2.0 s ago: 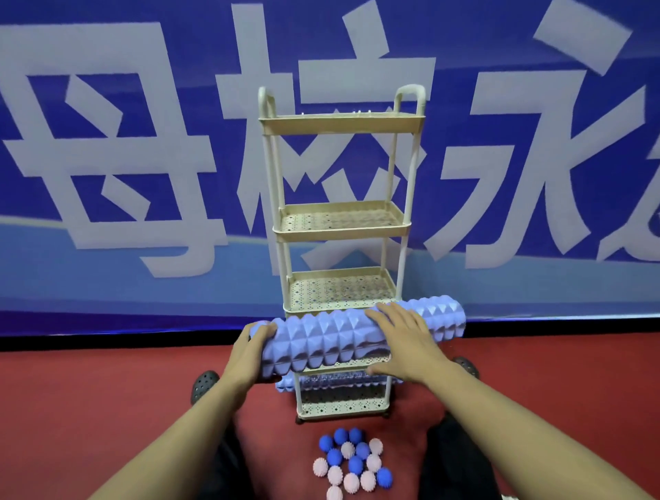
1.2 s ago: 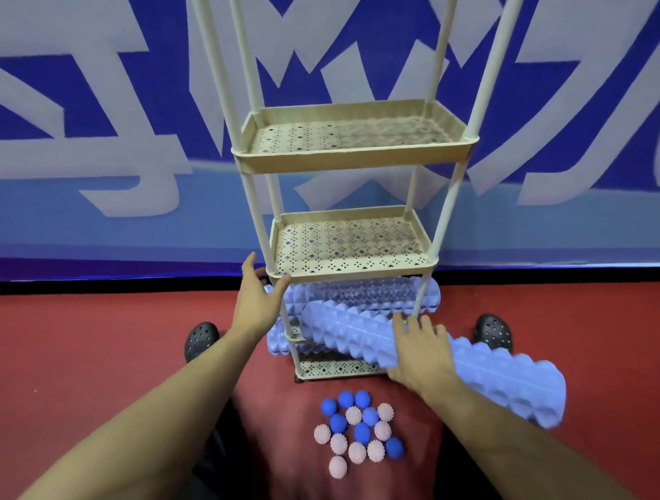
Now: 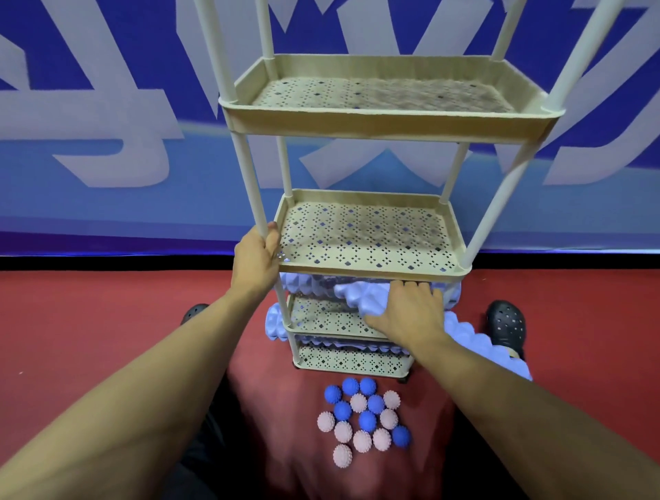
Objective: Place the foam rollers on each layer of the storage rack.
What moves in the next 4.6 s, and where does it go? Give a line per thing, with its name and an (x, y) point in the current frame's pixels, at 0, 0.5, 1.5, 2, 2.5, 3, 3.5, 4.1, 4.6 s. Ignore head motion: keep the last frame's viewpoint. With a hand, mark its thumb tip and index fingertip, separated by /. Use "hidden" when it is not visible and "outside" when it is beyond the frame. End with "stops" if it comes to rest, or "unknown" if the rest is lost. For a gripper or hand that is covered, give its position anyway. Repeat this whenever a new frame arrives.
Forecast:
large blue foam roller: (428, 330) (383, 314) (323, 286) (347, 282) (356, 281) (360, 279) (368, 282) (367, 279) (364, 277)
left hand: (270, 227)/(269, 248) (271, 228)/(268, 252) (270, 238)/(266, 253) (280, 225)/(269, 253) (283, 303)/(226, 259) (292, 293)/(256, 267) (295, 293)/(285, 293) (295, 288)/(257, 263) (295, 295)/(249, 282)
right hand: (367, 314)/(392, 294) (330, 303)/(335, 290) (342, 284)/(335, 264) (375, 300)/(395, 294) (413, 320)/(431, 317) (424, 297)/(469, 277) (430, 296)/(474, 285) (434, 293)/(470, 280) (456, 313)/(497, 294)

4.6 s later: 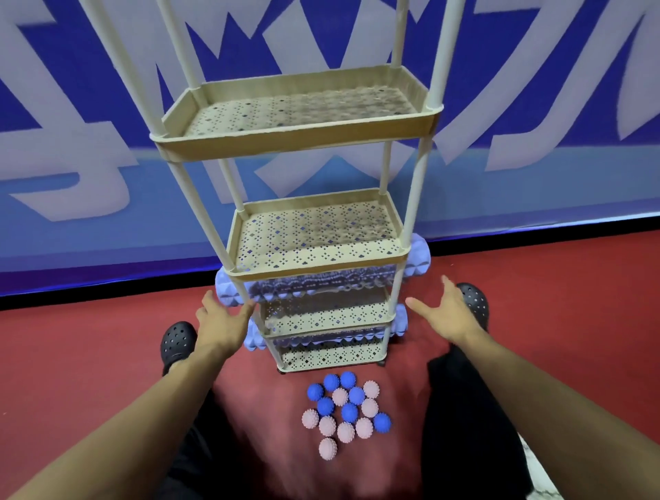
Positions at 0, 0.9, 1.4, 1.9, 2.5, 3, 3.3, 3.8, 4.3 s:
white foam roller: hidden outside outside outside (540, 389) (320, 328) (325, 295) (344, 234) (322, 212)
left hand: (254, 302)/(211, 295) (561, 490)/(528, 449) (532, 453)/(505, 424) (543, 465)/(508, 429) (480, 358)/(457, 368) (223, 319)/(233, 328) (193, 285)/(208, 293) (209, 227)/(182, 221) (217, 221)/(213, 236)
right hand: (405, 300)/(443, 278) outside (556, 486)/outside outside (542, 400)/(504, 381) (360, 354)/(395, 314) (312, 358)/(319, 271) (320, 253)/(339, 210) (318, 220)/(317, 188)

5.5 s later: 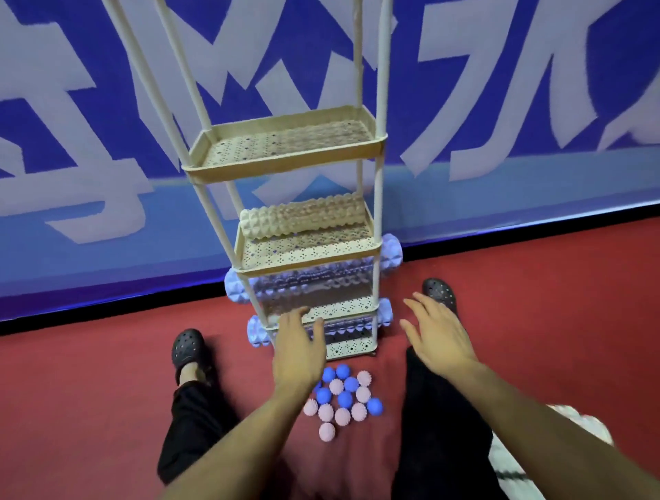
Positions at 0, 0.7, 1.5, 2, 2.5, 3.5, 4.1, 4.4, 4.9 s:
white foam roller: outside outside (590, 490) (603, 482) (542, 360) (264, 282) (328, 238) (318, 236) (314, 243)
left hand: (317, 316)/(308, 311) (502, 421)/(483, 404) (490, 406)/(474, 393) (500, 416)/(474, 393) (465, 327)/(434, 325) (149, 276)/(173, 294) (205, 215)/(184, 210) (218, 205)/(208, 209) (213, 207)/(207, 216)
right hand: (406, 321)/(409, 303) (538, 483)/(552, 478) unknown

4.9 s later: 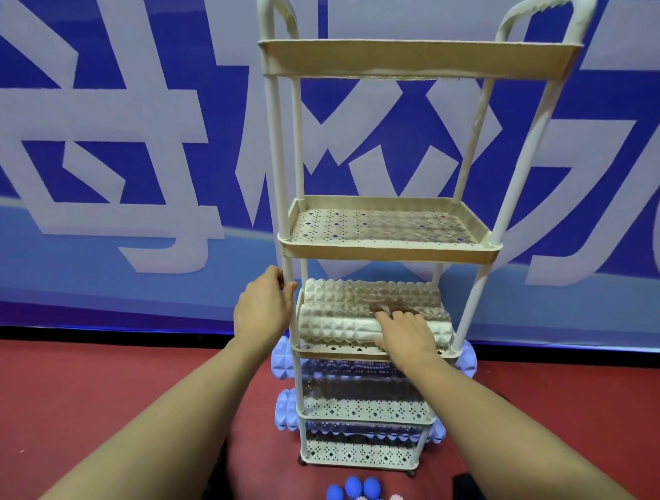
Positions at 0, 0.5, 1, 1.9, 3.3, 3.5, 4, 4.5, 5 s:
white foam roller: outside outside outside outside (430, 380) (380, 364) (355, 362) (397, 334) (396, 303)
left hand: (292, 279)/(283, 288) (303, 303)/(286, 295) outside outside (358, 376)/(341, 382) (281, 362)/(293, 385) (234, 344)/(250, 364) (287, 300)/(263, 294) (288, 256)/(287, 271)
right hand: (377, 335)/(380, 314) (406, 361)/(404, 326) outside outside (531, 385)/(496, 384) (462, 371)/(436, 365) (337, 439)/(358, 347) (365, 371)/(377, 310) (364, 308)/(383, 273)

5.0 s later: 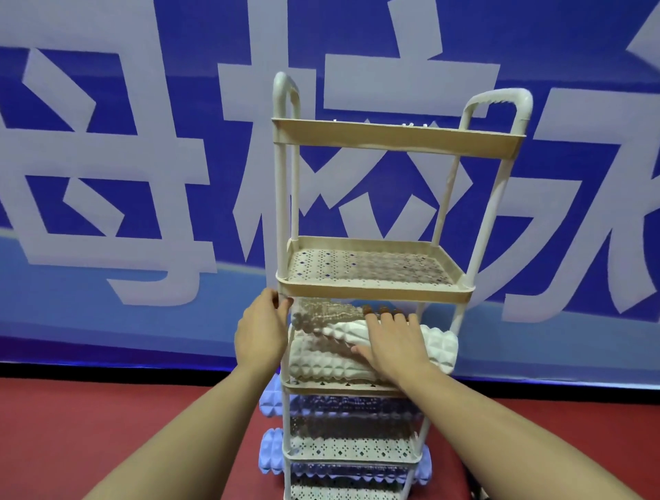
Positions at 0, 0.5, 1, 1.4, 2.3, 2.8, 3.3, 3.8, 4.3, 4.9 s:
white foam roller: (382, 338) (362, 328) (358, 325) stops
white foam roller: outside outside outside outside outside outside outside outside outside (539, 485)
left hand: (284, 294)/(282, 308) (286, 298)/(283, 308) (286, 297)/(283, 304) (287, 298)/(282, 305) outside/(476, 477) outside outside outside outside (415, 442)/(425, 464)
right hand: (353, 344)/(371, 311) (351, 343)/(363, 317) (364, 339)/(351, 303) (351, 338)/(362, 340) outside outside outside outside outside outside/(448, 496)

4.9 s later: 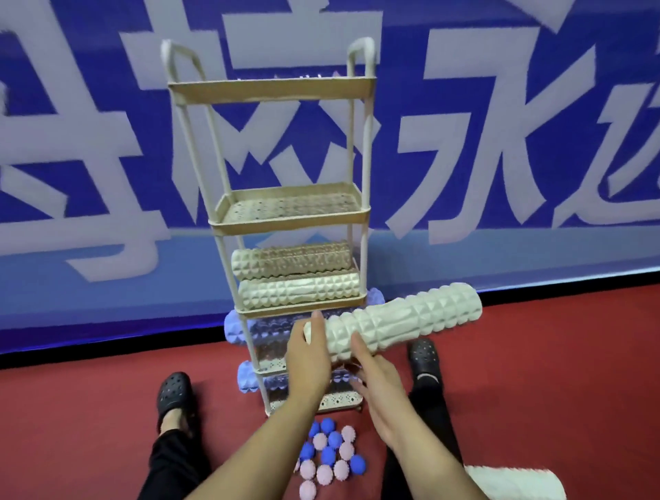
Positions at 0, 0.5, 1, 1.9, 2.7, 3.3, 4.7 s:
white foam roller: (394, 321) (279, 301) (301, 236) (286, 191) (283, 182) (280, 187) hidden
white foam roller: (510, 485) (510, 485) (510, 485) (510, 485) (510, 485) (510, 485) (496, 477)
left hand: (316, 312)/(326, 327) (191, 289)/(208, 313) (195, 216)/(192, 222) (213, 215)/(211, 217) (213, 215)/(210, 216) (315, 320)/(301, 299) (456, 416)/(448, 407)
right hand: (349, 339)/(341, 341) (276, 314)/(298, 282) (288, 258)/(297, 215) (279, 204)/(282, 171) (299, 190)/(309, 183) (400, 340)/(402, 313) (468, 489)/(468, 454)

